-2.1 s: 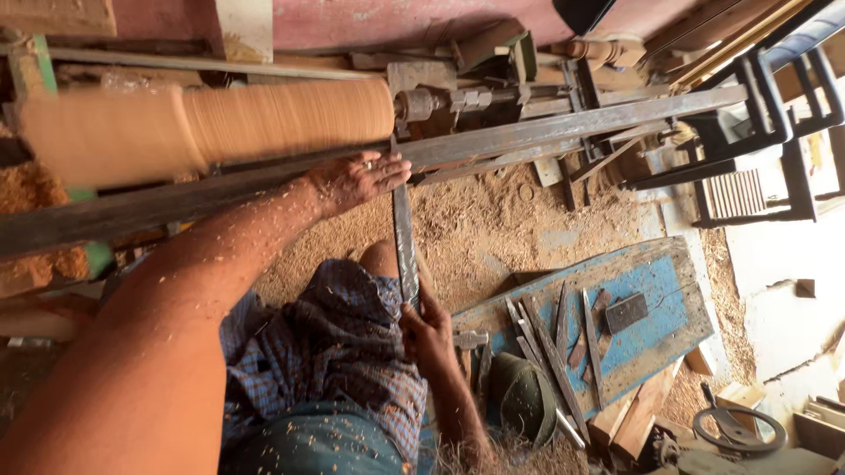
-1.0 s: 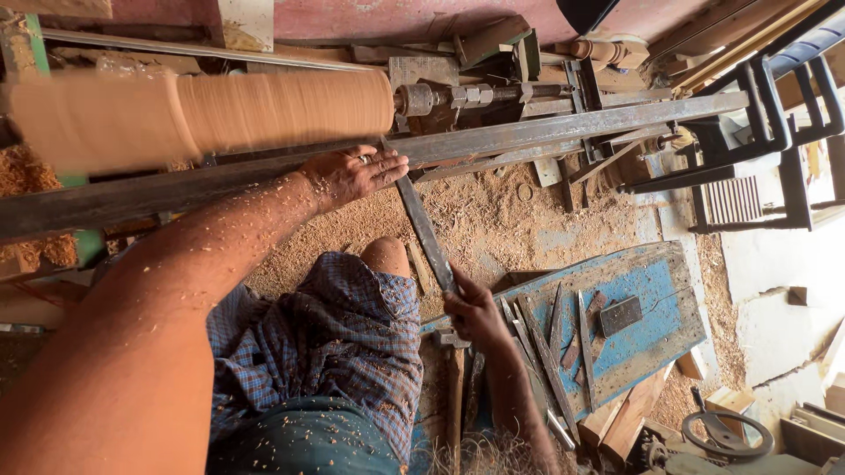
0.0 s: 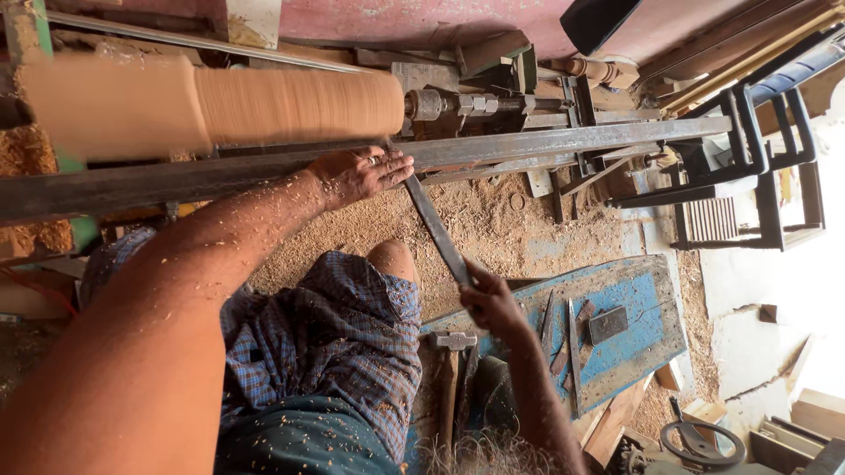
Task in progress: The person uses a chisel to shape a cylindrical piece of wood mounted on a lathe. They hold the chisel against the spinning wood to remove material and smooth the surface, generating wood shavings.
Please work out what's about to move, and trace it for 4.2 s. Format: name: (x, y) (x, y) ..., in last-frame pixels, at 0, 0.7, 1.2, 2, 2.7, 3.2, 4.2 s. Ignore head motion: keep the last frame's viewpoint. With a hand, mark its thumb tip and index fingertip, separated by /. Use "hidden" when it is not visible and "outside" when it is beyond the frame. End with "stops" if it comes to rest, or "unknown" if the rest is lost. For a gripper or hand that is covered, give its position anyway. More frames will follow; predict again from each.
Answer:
long flat steel chisel: (436, 230) (415, 237) (424, 239) (419, 228) (423, 230) (409, 234) (439, 215)
left hand: (371, 165)/(411, 167) (373, 167)/(402, 165) (374, 172)/(401, 168) (364, 168)/(398, 164) (366, 171)/(397, 165) (361, 165)/(398, 165) (369, 171)/(393, 158)
right hand: (462, 290)/(460, 260) (431, 304)/(436, 275) (444, 303)/(446, 270) (443, 295)/(445, 266) (450, 288)/(447, 258) (422, 306)/(428, 274) (475, 264)/(466, 235)

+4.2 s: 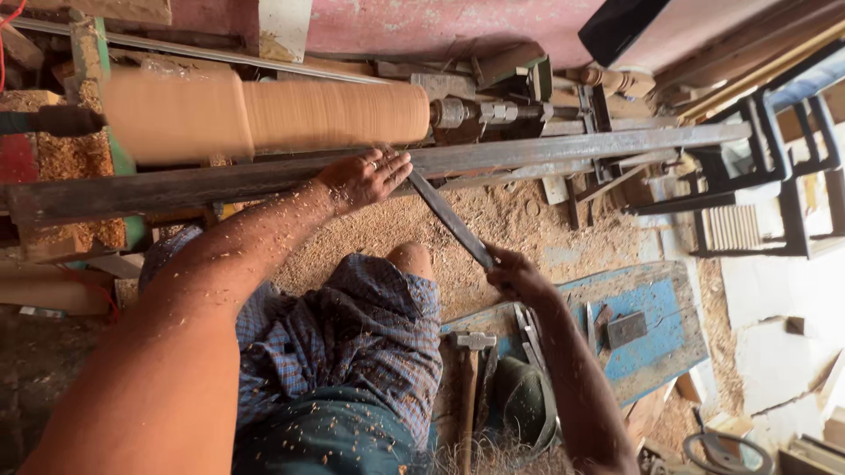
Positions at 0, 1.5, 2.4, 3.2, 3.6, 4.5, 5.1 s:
long flat steel chisel: (453, 223) (412, 242) (319, 258) (321, 256) (324, 254) (313, 260) (326, 257)
left hand: (383, 180)/(407, 167) (367, 173)/(403, 170) (281, 201)/(308, 189) (275, 194)/(315, 190) (277, 199)/(313, 189) (273, 206)/(303, 193) (279, 196)/(321, 188)
right hand: (488, 271)/(479, 243) (423, 313)/(432, 279) (323, 338)/(344, 291) (325, 336)/(345, 293) (340, 335)/(355, 290) (331, 340)/(346, 294) (330, 333)/(349, 290)

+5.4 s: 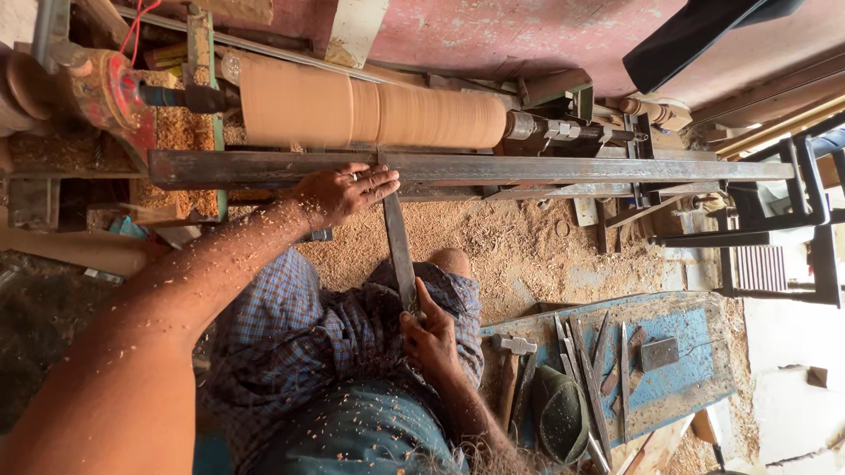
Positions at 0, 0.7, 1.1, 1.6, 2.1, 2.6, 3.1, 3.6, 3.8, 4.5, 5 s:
right hand: (402, 319)/(417, 281) (407, 318)/(421, 280) (393, 317)/(410, 281) (396, 317)/(412, 281) (400, 316)/(414, 280) (397, 312)/(411, 276) (394, 319)/(410, 282) (397, 318)/(415, 284) (399, 320)/(415, 288) (424, 311)/(432, 279) (410, 322)/(422, 289)

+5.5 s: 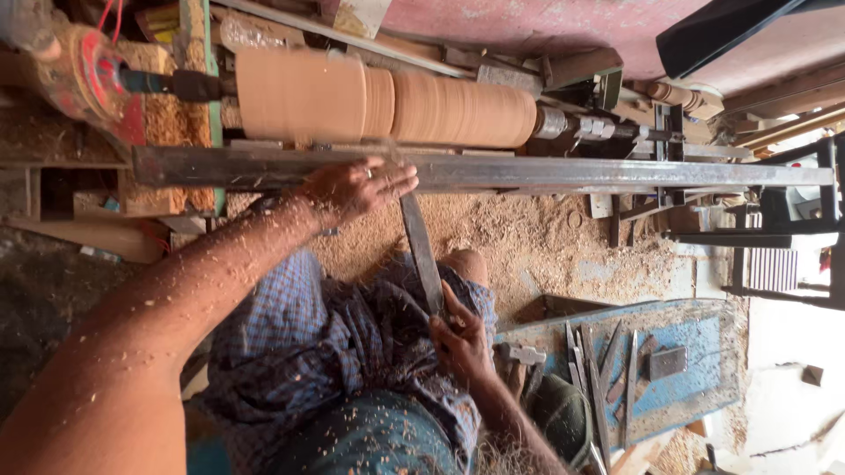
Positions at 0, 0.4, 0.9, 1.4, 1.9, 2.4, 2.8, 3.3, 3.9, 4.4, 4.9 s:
long flat steel chisel: (419, 244) (410, 245) (412, 242) (417, 241) (412, 234) (397, 238) (403, 238) (398, 236) (407, 259) (478, 262) (474, 257)
left hand: (376, 181)/(414, 177) (381, 179)/(415, 181) (379, 183)/(410, 179) (370, 176)/(409, 174) (374, 177)/(406, 169) (366, 176)/(402, 170) (370, 174)/(402, 169) (364, 172)/(399, 167) (373, 184)/(411, 182) (460, 193)/(494, 193) (458, 194)/(494, 194)
right hand: (432, 319)/(443, 280) (413, 326)/(428, 289) (421, 320)/(430, 282) (430, 315)/(438, 276) (423, 313)/(433, 277) (398, 317)/(413, 281) (409, 317)/(422, 280) (400, 314)/(414, 275) (407, 337)/(426, 295) (466, 338)/(488, 301) (456, 333)/(481, 304)

